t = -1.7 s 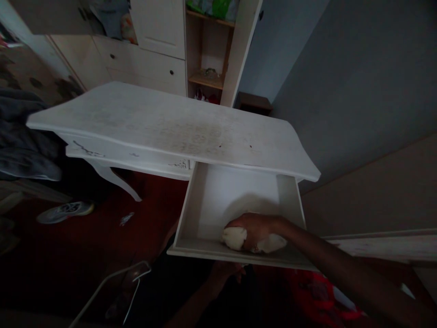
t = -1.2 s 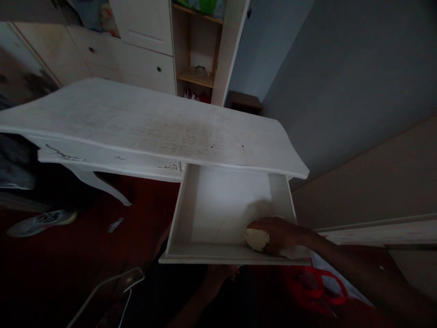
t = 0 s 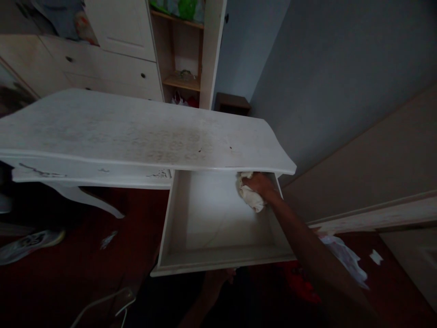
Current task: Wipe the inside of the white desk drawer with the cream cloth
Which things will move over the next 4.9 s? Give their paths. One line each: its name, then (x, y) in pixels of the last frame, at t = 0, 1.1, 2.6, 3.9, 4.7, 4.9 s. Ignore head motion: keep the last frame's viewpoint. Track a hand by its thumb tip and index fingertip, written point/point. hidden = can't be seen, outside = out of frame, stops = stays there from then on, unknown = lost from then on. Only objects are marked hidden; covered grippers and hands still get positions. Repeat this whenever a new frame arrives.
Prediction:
cream cloth with red print: (250, 193) (193, 189) (180, 253) (269, 210) (254, 189) (252, 193)
white desk drawer: (223, 217) (229, 218) (232, 211) (222, 215) stops
left hand: (234, 268)/(232, 278) (230, 269)/(233, 277) (232, 265)/(236, 269) stops
right hand: (243, 179)/(249, 179) (182, 194)/(181, 179) (189, 269)/(155, 272) (268, 219)/(250, 215) (250, 185)/(239, 177) (244, 186)/(239, 176)

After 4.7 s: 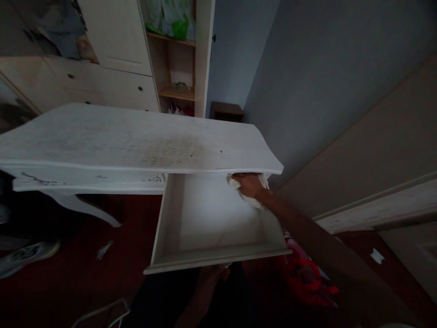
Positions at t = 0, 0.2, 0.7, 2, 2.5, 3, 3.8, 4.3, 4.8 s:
cream cloth with red print: (246, 190) (244, 194) (198, 192) (217, 240) (246, 217) (246, 201) (202, 204) (194, 223) (200, 245)
white desk drawer: (215, 217) (217, 216) (221, 216) (222, 214) (217, 215) (220, 215) (223, 217) stops
right hand: (241, 186)/(231, 179) (236, 187)/(230, 178) (185, 192)/(183, 181) (216, 252)/(196, 243) (248, 230)/(244, 206) (239, 190)/(244, 183) (189, 191)/(192, 177) (174, 224)/(176, 213) (188, 254)/(179, 251)

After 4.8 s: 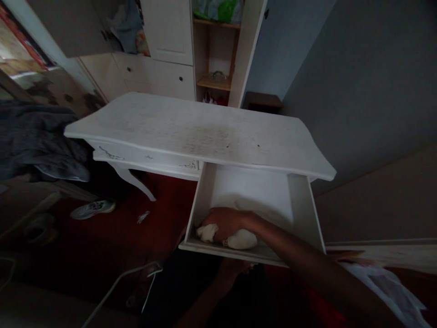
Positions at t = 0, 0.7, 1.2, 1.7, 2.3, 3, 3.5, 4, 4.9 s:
cream cloth with red print: (225, 234) (274, 236) (281, 216) (265, 199) (221, 196) (272, 137) (264, 140) (273, 142) (273, 142)
white desk drawer: (254, 212) (251, 211) (246, 211) (246, 210) (248, 212) (248, 211) (244, 210) (244, 209) (247, 204)
left hand: (249, 261)/(249, 266) (248, 260)/(249, 265) (247, 259)/(249, 266) (247, 257)/(251, 264) (247, 258)/(250, 266) (245, 252)/(249, 255) (243, 259)/(248, 267) (244, 257)/(248, 262) (247, 262)/(250, 262)
right hand: (215, 239)/(207, 234) (275, 245)/(253, 229) (273, 207)/(275, 189) (258, 183)/(263, 175) (209, 188)/(210, 174) (265, 124)/(260, 106) (258, 146)/(252, 130) unknown

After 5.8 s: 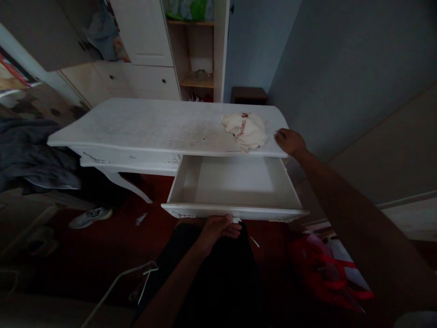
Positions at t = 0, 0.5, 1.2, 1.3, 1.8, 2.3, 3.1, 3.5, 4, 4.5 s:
cream cloth with red print: (245, 129) (245, 129) (245, 129) (245, 129) (245, 129) (245, 129) (245, 129) (220, 138) (194, 166) (208, 170)
white desk drawer: (234, 184) (233, 170) (231, 162) (231, 162) (230, 162) stops
left hand: (231, 215)/(238, 228) (232, 185)/(238, 197) (229, 162)/(233, 172) (229, 161)/(233, 169) (228, 162)/(229, 169) (162, 122)/(166, 126) (160, 126)/(163, 130) stops
right hand: (276, 135)/(274, 136) (276, 135)/(274, 134) (276, 135)/(275, 133) (276, 135)/(276, 133) (276, 136)/(276, 133) (276, 136)/(275, 133) (238, 120)/(248, 112) (217, 142)/(218, 130) (195, 174)/(189, 165) (208, 179)/(204, 170)

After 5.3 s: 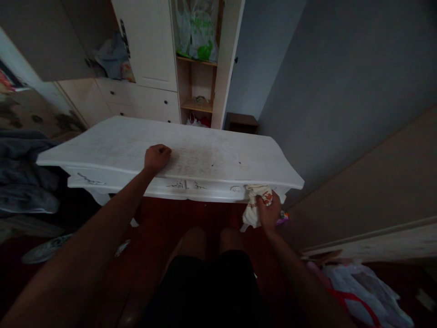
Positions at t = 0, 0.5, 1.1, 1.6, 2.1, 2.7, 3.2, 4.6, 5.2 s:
cream cloth with red print: (258, 202) (233, 203) (198, 195) (245, 199) (275, 195) (278, 134) (219, 156) (225, 158) (225, 158)
right hand: (259, 197)/(265, 191) (227, 199)/(231, 189) (197, 203)/(194, 192) (247, 205)/(244, 197) (277, 198)/(278, 189) (276, 141)/(292, 128) (219, 159)/(222, 147) (260, 160)/(257, 163) (262, 159)/(259, 164)

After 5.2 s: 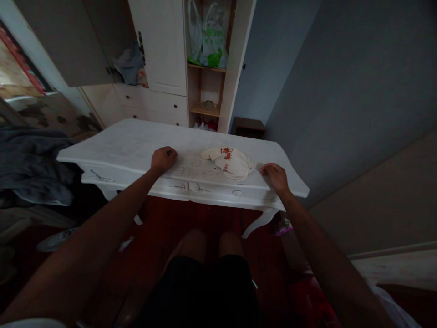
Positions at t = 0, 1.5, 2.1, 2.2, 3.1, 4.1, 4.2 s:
cream cloth with red print: (229, 162) (197, 151) stops
white desk drawer: (236, 192) (236, 192) (236, 192) (236, 192) (238, 195) (239, 213) (239, 215)
left hand: (175, 153)/(175, 155) (201, 150)/(193, 140) (195, 149)/(188, 139) stops
right hand: (265, 164)/(262, 169) (267, 164)/(263, 171) (245, 200)/(243, 206) (243, 197)/(236, 203) (241, 193)/(236, 196) (244, 241)/(235, 247) (245, 247)/(235, 253)

